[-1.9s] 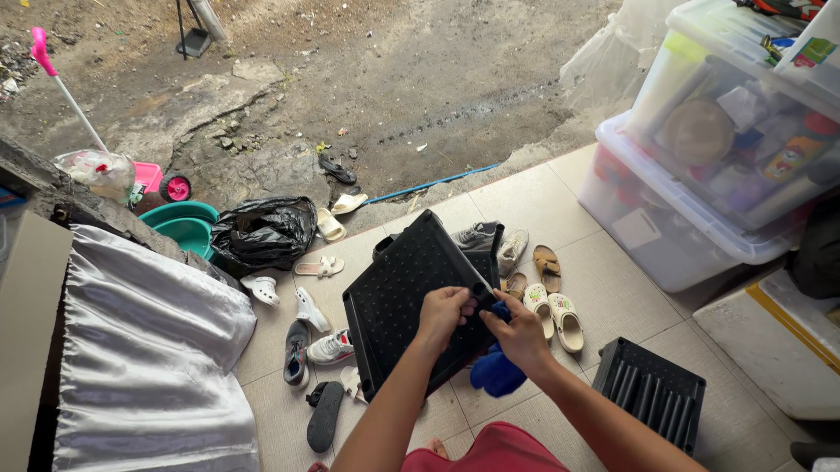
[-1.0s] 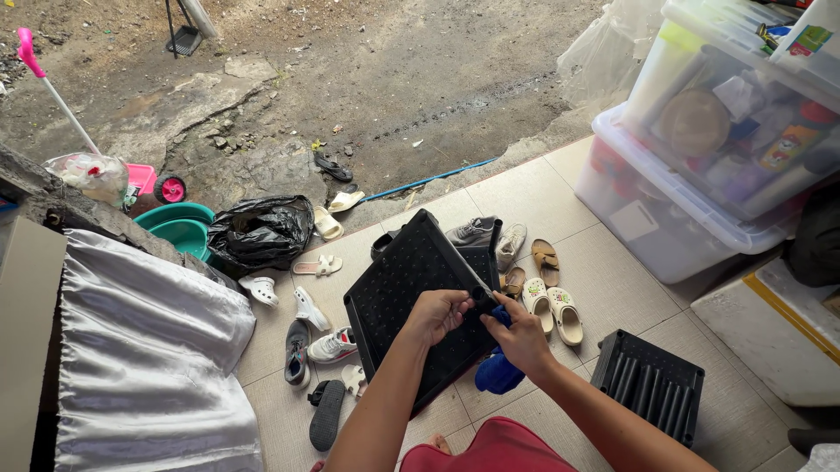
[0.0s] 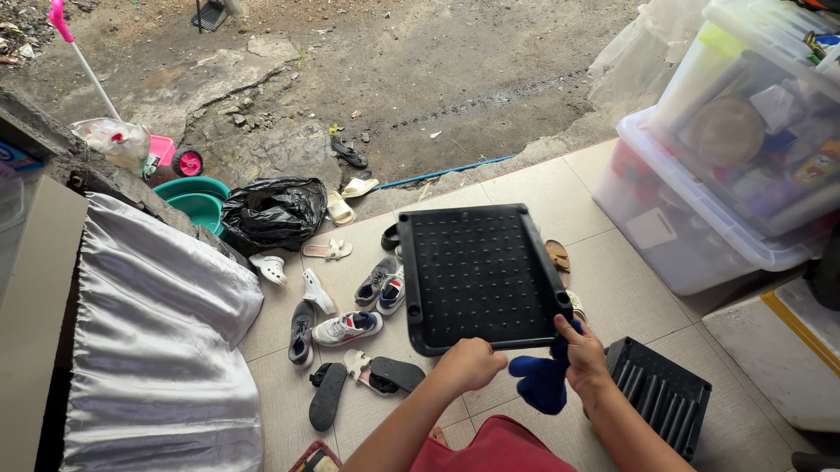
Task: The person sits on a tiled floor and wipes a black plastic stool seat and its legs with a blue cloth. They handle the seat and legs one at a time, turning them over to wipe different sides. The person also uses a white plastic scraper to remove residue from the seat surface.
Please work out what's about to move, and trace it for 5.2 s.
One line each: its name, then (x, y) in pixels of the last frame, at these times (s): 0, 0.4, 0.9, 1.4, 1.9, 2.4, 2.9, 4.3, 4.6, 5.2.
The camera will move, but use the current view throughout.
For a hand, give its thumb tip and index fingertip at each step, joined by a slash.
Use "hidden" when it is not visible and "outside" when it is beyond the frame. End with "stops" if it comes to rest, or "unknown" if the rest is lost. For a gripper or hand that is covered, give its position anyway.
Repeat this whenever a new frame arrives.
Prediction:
black plastic seat panel: (478, 278) (450, 285) (435, 290) (435, 297) (436, 306) (429, 314) (431, 320) (509, 321) (509, 313) (522, 297)
blue cloth: (542, 378) (528, 376) (517, 378) (513, 380) (509, 392) (514, 387) (510, 397) (486, 319) (478, 331) (462, 314)
left hand: (499, 361)/(488, 367) (516, 299)/(516, 301) (511, 291)/(511, 292) (512, 295)/(507, 297) (509, 310)/(509, 306) (503, 309)/(499, 307) (495, 318)/(494, 312) (433, 316)/(447, 318) (439, 315)/(453, 315) (451, 317)/(453, 306)
right hand: (557, 314)/(553, 315) (540, 315)/(538, 305) (529, 313)/(525, 322) (526, 314)/(519, 315) (526, 324)/(523, 331) (517, 325)/(512, 328) (509, 333)/(513, 322) (531, 251)/(534, 238) (460, 366)/(457, 346) (455, 320)/(444, 309)

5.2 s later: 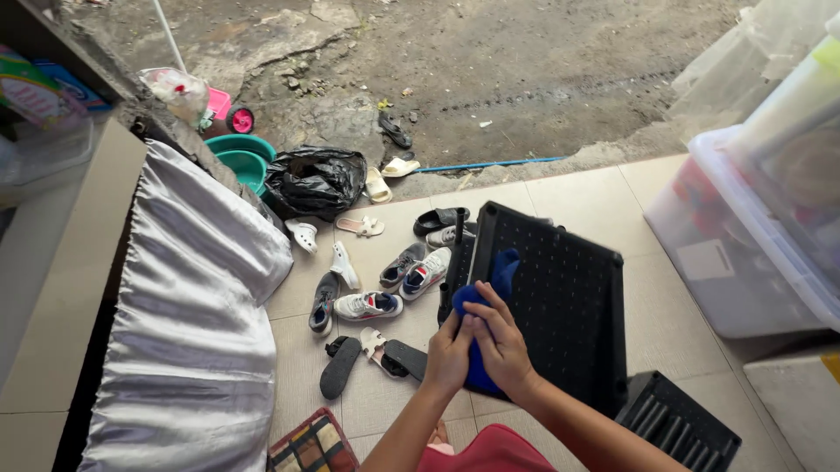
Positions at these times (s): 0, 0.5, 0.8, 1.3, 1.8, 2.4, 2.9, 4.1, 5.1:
black plastic seat panel: (549, 309) (495, 292) (508, 293) (465, 309) (392, 344) (383, 365) (394, 349) (441, 351) (405, 347)
blue cloth: (483, 315) (529, 254) (478, 309) (435, 330) (448, 312) (438, 305) (456, 291) (390, 406) (429, 347)
left hand: (471, 316)/(475, 305) (429, 328)/(432, 316) (447, 322)/(448, 317) (399, 356)/(406, 345) (319, 416)/(324, 392) (310, 436)/(314, 416) (319, 412)/(316, 395) (345, 387)/(378, 376) (423, 378)/(384, 346)
right hand: (474, 320)/(466, 307) (549, 233)/(552, 224) (472, 352)/(469, 318) (450, 377)/(431, 356) (451, 310)/(467, 280) (450, 298)/(449, 289) (463, 283)/(456, 279) (421, 412)/(390, 404) (419, 333)/(415, 298)

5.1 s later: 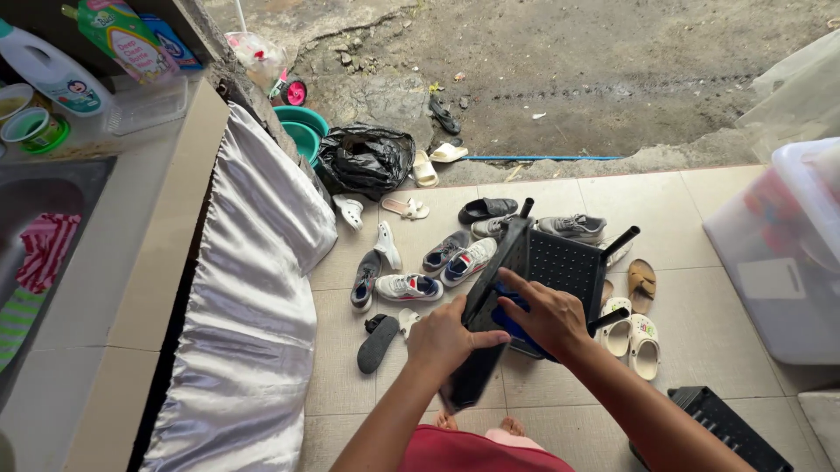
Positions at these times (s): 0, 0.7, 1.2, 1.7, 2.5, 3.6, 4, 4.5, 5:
black plastic seat panel: (488, 315) (490, 346) (489, 354) (488, 355) (511, 272) (492, 292) (495, 296) (531, 304) (523, 311)
blue cloth: (512, 319) (519, 315) (513, 319) (547, 329) (593, 342) (589, 349) (595, 352) (614, 370) (609, 372)
left hand: (512, 345)/(464, 312) (538, 346)/(483, 310) (532, 349)/(479, 316) (532, 349)/(478, 318) (433, 293)/(417, 275) (411, 311)/(408, 320) (411, 318)/(410, 326) (452, 313)/(454, 307) (444, 318)/(436, 325)
right hand: (501, 304)/(502, 270) (519, 289)/(526, 286) (518, 303)/(517, 292) (513, 298)/(515, 295) (570, 316)/(568, 317) (556, 324)/(558, 315) (563, 329)/(564, 320) (586, 340)/(586, 345) (581, 347)/(581, 348)

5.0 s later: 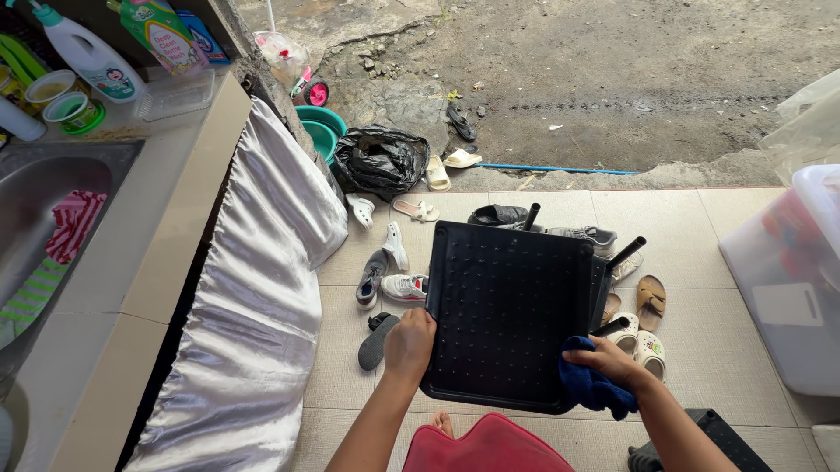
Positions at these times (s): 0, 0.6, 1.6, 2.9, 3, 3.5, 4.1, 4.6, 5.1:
black plastic seat panel: (509, 315) (518, 308) (485, 278) (466, 287) (472, 290) (502, 297) (488, 278) (483, 291) (449, 308)
blue cloth: (593, 383) (601, 389) (518, 356) (523, 357) (524, 357) (556, 331) (567, 307) stops
left hand: (429, 315)/(422, 322) (419, 303)/(434, 312) (489, 338)/(479, 303) (497, 348)/(492, 310) (497, 346)/(490, 310) (489, 343)/(486, 309) (496, 346)/(478, 310) (498, 350)/(474, 319) (472, 372)/(448, 345)
right hand: (567, 355)/(569, 357) (573, 356)/(574, 357) (502, 307)/(496, 298) (514, 309)/(510, 312) (514, 306)/(509, 310) (535, 293)/(533, 290) (500, 301)/(499, 310) (493, 305)/(492, 313) (461, 327)/(464, 333)

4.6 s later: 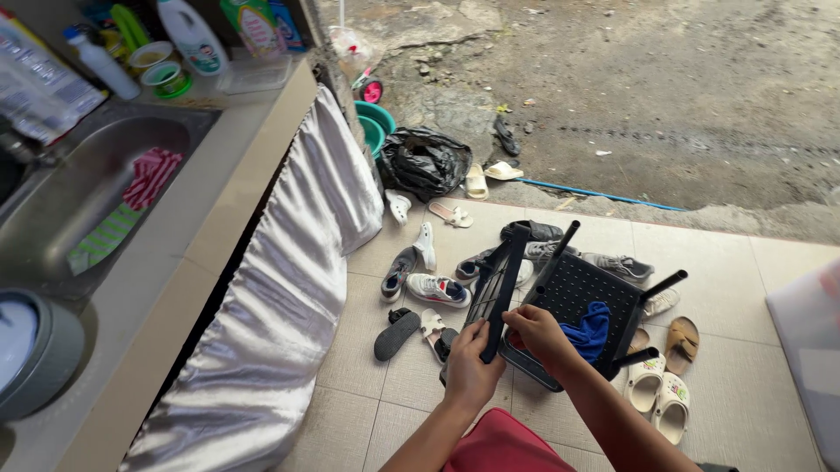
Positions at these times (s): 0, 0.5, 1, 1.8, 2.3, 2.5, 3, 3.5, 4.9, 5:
black plastic seat panel: (496, 296) (460, 308) (405, 338) outside outside outside outside outside hidden hidden
left hand: (503, 355)/(484, 322) (475, 373)/(455, 343) (422, 411)/(400, 380) outside outside outside outside outside unknown
right hand: (504, 312)/(503, 321) (470, 329)/(473, 336) (415, 354)/(426, 363) outside outside outside outside outside unknown

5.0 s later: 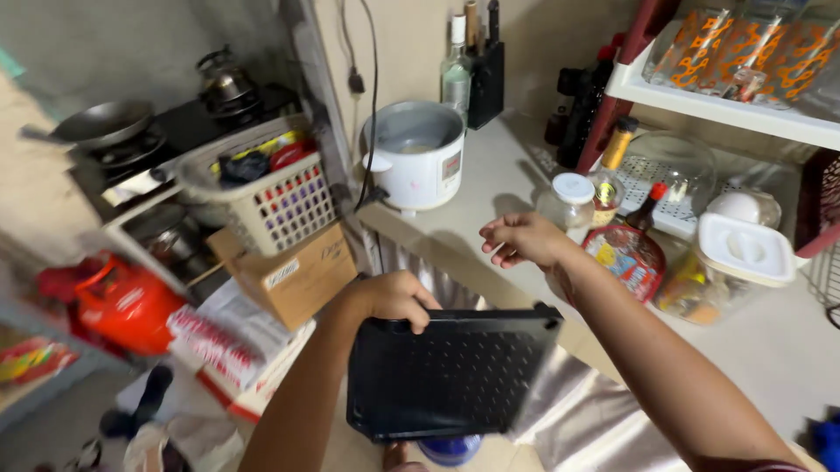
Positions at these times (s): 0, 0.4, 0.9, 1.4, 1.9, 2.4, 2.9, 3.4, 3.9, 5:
black plastic seat panel: (449, 372) (494, 374) (491, 402) (487, 434) outside outside outside hidden hidden hidden
knife-like scraper with pale blade: hidden hidden (556, 144) (545, 165) outside outside hidden hidden hidden hidden
left hand: (418, 329)/(435, 323) (451, 344)/(471, 349) (475, 354)/(496, 363) (461, 393)/(487, 391) (688, 451)/(705, 449) outside outside unknown
right hand: (492, 237)/(484, 235) (492, 146)/(494, 152) (556, 149)/(558, 139) (565, 154)/(576, 152) outside outside unknown

